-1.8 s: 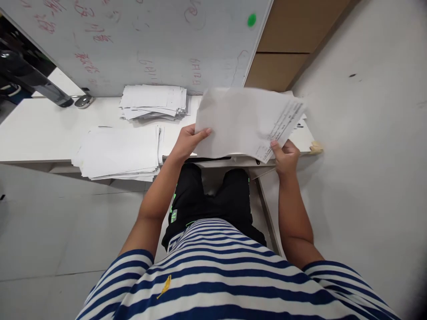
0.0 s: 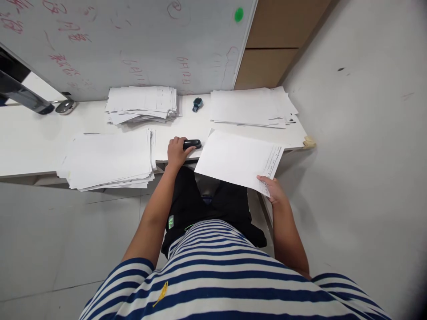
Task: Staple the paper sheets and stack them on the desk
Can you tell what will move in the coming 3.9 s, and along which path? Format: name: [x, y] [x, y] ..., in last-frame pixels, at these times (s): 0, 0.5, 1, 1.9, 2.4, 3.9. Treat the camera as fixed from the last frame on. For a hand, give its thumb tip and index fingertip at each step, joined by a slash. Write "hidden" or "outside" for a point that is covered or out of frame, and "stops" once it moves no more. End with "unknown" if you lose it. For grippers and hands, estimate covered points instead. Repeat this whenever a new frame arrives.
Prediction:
white paper sheets with printed edge: [239, 160] [234, 163] [225, 165] [225, 161] [248, 164] [237, 107]
left hand: [193, 146]/[187, 140] [192, 146]/[187, 141] [191, 137]/[189, 136] [199, 123]/[196, 122] [188, 137]/[186, 146] [189, 138]/[189, 146]
right hand: [256, 176]/[257, 173] [252, 176]/[253, 172] [243, 173]/[243, 171] [247, 178]/[246, 176] [281, 174]/[278, 172] [262, 111]/[262, 106]

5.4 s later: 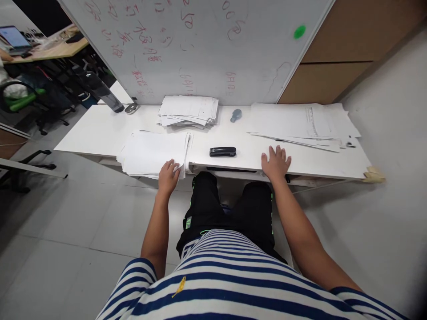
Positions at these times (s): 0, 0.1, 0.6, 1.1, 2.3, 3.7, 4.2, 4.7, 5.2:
white paper sheets: [153, 153] [153, 151] [213, 175] [240, 178] [278, 138] [275, 175] [261, 174] stops
left hand: [179, 168]/[179, 165] [175, 169]/[178, 166] [231, 201]/[234, 200] [198, 167]/[193, 162] [247, 147]/[245, 146] [226, 153]/[220, 146] [226, 154]/[221, 147] [230, 134]/[230, 134] [245, 139]/[236, 132]
right hand: [264, 154]/[270, 147] [264, 154]/[270, 147] [237, 181]/[231, 178] [273, 182]/[268, 178] [294, 162]/[292, 158] [300, 194]/[300, 191] [286, 190]/[285, 187] [288, 185]/[286, 184] [290, 182]/[289, 183]

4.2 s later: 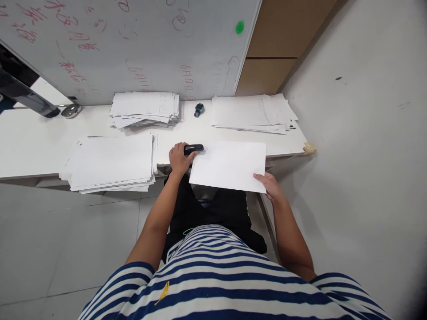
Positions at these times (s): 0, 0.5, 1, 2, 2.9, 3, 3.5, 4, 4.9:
white paper sheets: [229, 165] [227, 163] [228, 164] [227, 162] [236, 158] [249, 153] [253, 141] [245, 111] [247, 111]
left hand: [194, 151]/[188, 146] [194, 131]/[195, 131] [210, 134]/[201, 128] [208, 135]/[197, 131] [193, 151]/[189, 143] [191, 152]/[187, 146] [191, 151]/[185, 147] [190, 151]/[184, 147] [152, 159]/[139, 153]
right hand: [251, 175]/[251, 173] [252, 170]/[251, 170] [253, 167]/[253, 168] [265, 180]/[255, 172] [245, 171]/[244, 175] [257, 168]/[256, 174] [259, 157]/[259, 163] [247, 129]/[257, 121] [233, 145]/[232, 141]

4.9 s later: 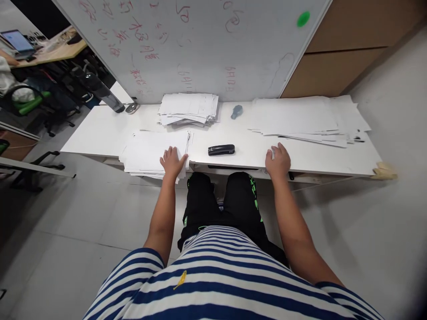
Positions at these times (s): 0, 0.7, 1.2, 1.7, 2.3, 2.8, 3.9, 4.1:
white paper sheets: [155, 152] [155, 151] [155, 151] [164, 149] [216, 161] [225, 174] [274, 137] [256, 146]
left hand: [186, 154]/[176, 147] [181, 152]/[176, 150] [175, 150]/[173, 151] [176, 149]/[173, 150] [234, 192]/[233, 176] [215, 172]/[202, 157] [246, 141]/[242, 139] [248, 146]/[246, 139]
right hand: [270, 151]/[270, 147] [270, 151]/[269, 147] [269, 151]/[269, 147] [264, 153]/[264, 149] [241, 176]/[229, 175] [251, 181]/[244, 175] [291, 164]/[292, 151] [271, 173]/[262, 157]

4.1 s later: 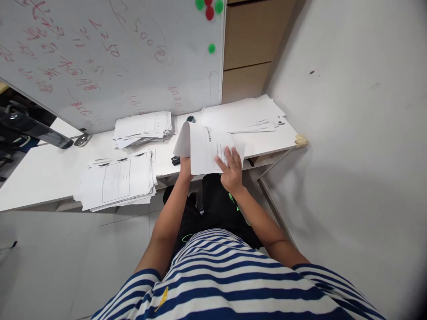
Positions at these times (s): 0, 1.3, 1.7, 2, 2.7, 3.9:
black stapler: [177, 160] [186, 157] [187, 158] [187, 159] [187, 159] [183, 162]
white paper sheets: [207, 148] [233, 169] [235, 166] [234, 166] [226, 171] [220, 174]
left hand: [199, 149]/[198, 144] [191, 158]/[187, 156] [193, 161]/[188, 158] [193, 161]/[188, 158] [193, 162]/[188, 158] [205, 143]/[196, 139]
right hand: [226, 166]/[213, 155] [255, 171]/[257, 172] [255, 167]/[258, 168] [254, 167]/[256, 168] [245, 170]/[247, 171] [236, 186]/[238, 186]

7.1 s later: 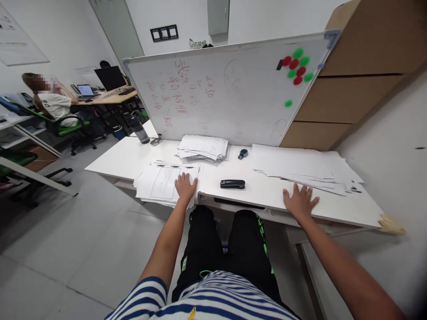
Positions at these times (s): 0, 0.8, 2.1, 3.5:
left hand: [195, 179]/[188, 174] [189, 178]/[186, 174] [188, 176]/[187, 175] [192, 176]/[193, 167]

